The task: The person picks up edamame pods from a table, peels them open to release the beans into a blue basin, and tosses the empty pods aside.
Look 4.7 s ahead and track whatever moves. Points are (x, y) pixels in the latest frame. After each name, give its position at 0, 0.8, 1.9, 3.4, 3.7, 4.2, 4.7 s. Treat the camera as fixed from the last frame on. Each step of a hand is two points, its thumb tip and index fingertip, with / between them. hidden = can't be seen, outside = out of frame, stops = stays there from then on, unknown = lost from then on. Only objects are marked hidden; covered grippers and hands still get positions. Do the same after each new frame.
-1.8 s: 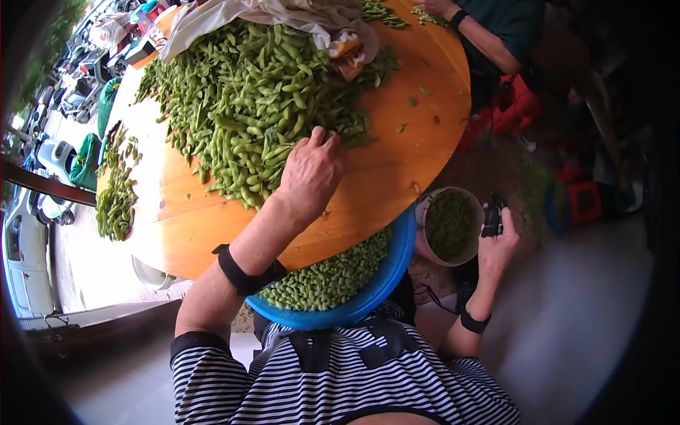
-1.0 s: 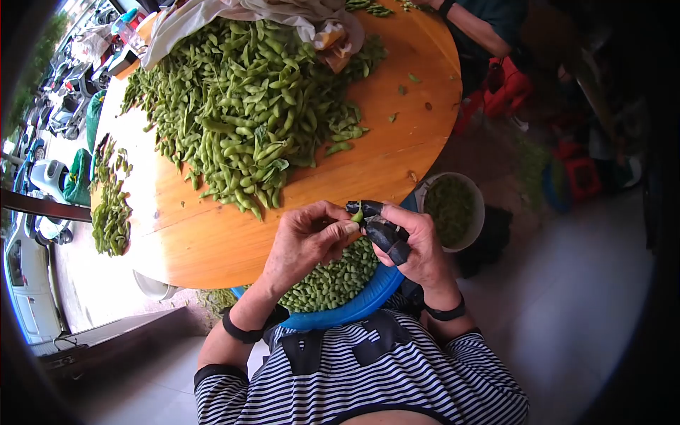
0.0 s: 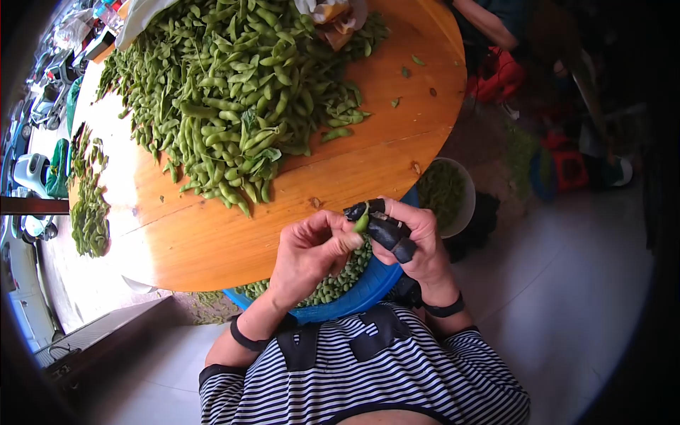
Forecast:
green edamame pod: (361, 222) (344, 226) hidden hidden hidden hidden hidden
green edamame pod: hidden hidden hidden (344, 235) (341, 224) (332, 228) (330, 228)
left hand: (357, 235)/(352, 228) (341, 224)/(350, 223) (349, 252)/(365, 233) (336, 233)/(338, 236) (345, 232)/(341, 233) (331, 235)/(339, 235) (329, 231)/(340, 243)
right hand: (378, 235)/(367, 232) (361, 254)/(362, 230) (475, 211)/(475, 188) (385, 221)/(353, 231) (361, 245)/(358, 228) (352, 242)/(352, 229) (350, 251)/(356, 238)

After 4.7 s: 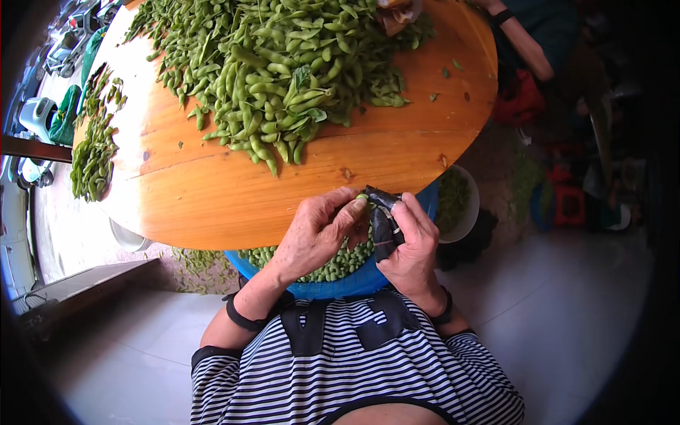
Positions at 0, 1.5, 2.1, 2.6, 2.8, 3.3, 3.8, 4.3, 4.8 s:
green edamame pod: (362, 199) (369, 235) (374, 245) (374, 236) (374, 239) (454, 214) hidden hidden hidden
left hand: (363, 201)/(368, 216) (368, 234)/(359, 252) (371, 241)/(369, 262) (370, 237)/(373, 249) (368, 240)/(373, 247) (377, 246)/(393, 230) (289, 117)/(298, 97) (307, 154)/(317, 141) (342, 180)/(340, 186)
right hand: (378, 226)/(387, 213) (393, 238)/(387, 216) (380, 245)/(373, 223) (386, 234)/(383, 214) (385, 241)/(383, 216) (473, 213)/(470, 208) (486, 208)/(489, 189) (460, 198)/(462, 183) (377, 201)/(367, 187)

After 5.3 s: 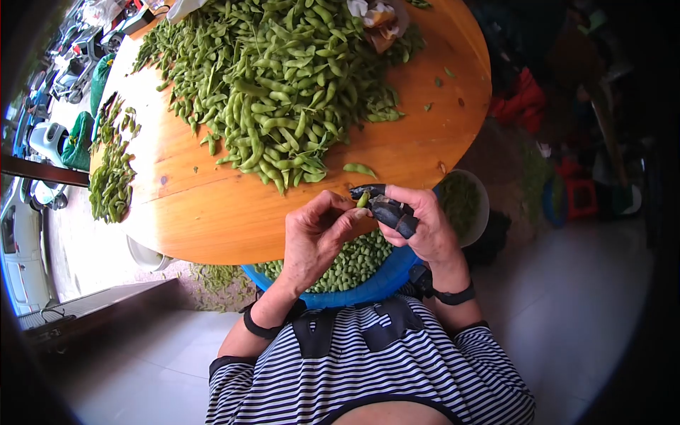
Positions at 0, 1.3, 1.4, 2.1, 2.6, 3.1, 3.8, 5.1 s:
green edamame pod: (363, 199) (383, 212) (383, 213) (375, 210) (371, 226) (366, 229) (365, 216) hidden
curved green edamame pod: (360, 169) (360, 169) (360, 169) (360, 169) (360, 169) (360, 169) (360, 169) (386, 203)
left hand: (360, 214)/(356, 214) (372, 218)/(365, 220) (376, 217)/(365, 219) (363, 217)/(349, 185) (377, 234)/(376, 204) (361, 231)/(376, 218) (362, 217)/(375, 192) (381, 206)/(381, 211)
right hand: (383, 213)/(371, 213) (429, 232)/(386, 232) (425, 234)/(380, 231) (405, 230)/(369, 213) (388, 242)/(378, 239) (388, 244)/(382, 251) (381, 242)/(385, 220) (410, 222)/(401, 223)

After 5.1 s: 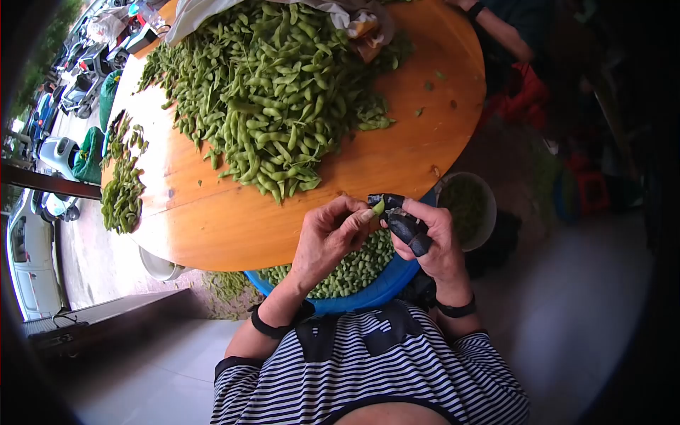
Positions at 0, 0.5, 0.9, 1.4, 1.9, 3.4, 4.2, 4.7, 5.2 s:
curved green edamame pod: (377, 209) (375, 223) (369, 224) (359, 217) (350, 221) hidden hidden hidden hidden
stained white cloth: (329, 7) (329, 7) (329, 7) (329, 7) (329, 7) (329, 7) outside outside outside
left hand: (369, 212)/(371, 217) (359, 215)/(362, 228) (366, 232)/(356, 228) (353, 219)/(357, 236) (341, 226)/(354, 225) (223, 56)/(219, 34) outside outside (266, 69)/(272, 47)
right hand: (398, 226)/(390, 228) (405, 222)/(382, 228) (380, 238)/(379, 241) (368, 242)/(374, 230) (366, 243)/(371, 230) (479, 216)/(479, 208) (480, 222)/(480, 213) (487, 232)/(489, 228) (482, 235)/(481, 226)

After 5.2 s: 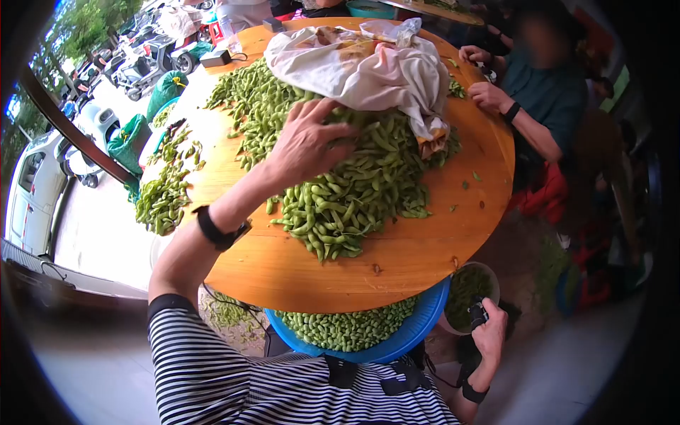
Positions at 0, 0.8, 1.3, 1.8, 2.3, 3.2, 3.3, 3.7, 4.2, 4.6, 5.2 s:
green edamame pod: hidden hidden hidden hidden (374, 282) (449, 274) (448, 275) (445, 272) (449, 274) (444, 272) (432, 280)
stained white cloth: (363, 66) (363, 66) (363, 66) (363, 66) (363, 66) (363, 66) (363, 66) (356, 70) (358, 68) (346, 67) (345, 81)
left hand: (345, 148)/(355, 131) (333, 159)/(343, 153) (305, 116)/(312, 107) (289, 156)/(296, 142) (360, 274)/(358, 274) (261, 73)/(259, 75) (266, 83)/(267, 81) (270, 81)/(273, 79) (277, 66)/(276, 60) (263, 77)/(260, 76) (264, 153)/(264, 152)
right hand: (481, 318)/(482, 311) (482, 307)/(481, 300) (474, 302)/(474, 300) (475, 301)/(475, 294) (383, 287)/(388, 266) (458, 284)/(455, 272) (461, 286)/(455, 277) (457, 280)/(453, 282) (462, 281)/(457, 284) (455, 281)/(447, 275) (443, 289)/(436, 279)

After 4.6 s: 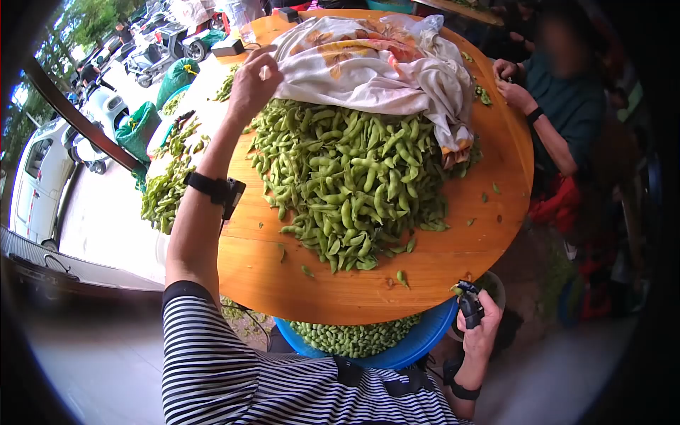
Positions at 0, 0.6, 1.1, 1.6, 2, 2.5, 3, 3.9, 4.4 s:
green edamame pod: (458, 290) (445, 297) (387, 284) (394, 281) (391, 294) (391, 299) (391, 295) (385, 289) (384, 290)
stained white cloth: (369, 65) (368, 83) stops
left hand: (279, 72)/(276, 71) (279, 159)/(278, 158) (375, 283)/(379, 271) (381, 288)/(383, 288) (376, 297)/(374, 299) (386, 308)/(380, 302) (387, 292)/(387, 303) (380, 284)/(390, 288) (384, 292)/(392, 283)
right hand: (467, 300)/(460, 293) (455, 307)/(449, 296) (425, 271)/(431, 252) (402, 302)/(396, 291) (407, 301)/(395, 301) (397, 314)/(395, 315) (399, 310)/(404, 303) (392, 303)/(399, 296) (399, 305)/(408, 286)

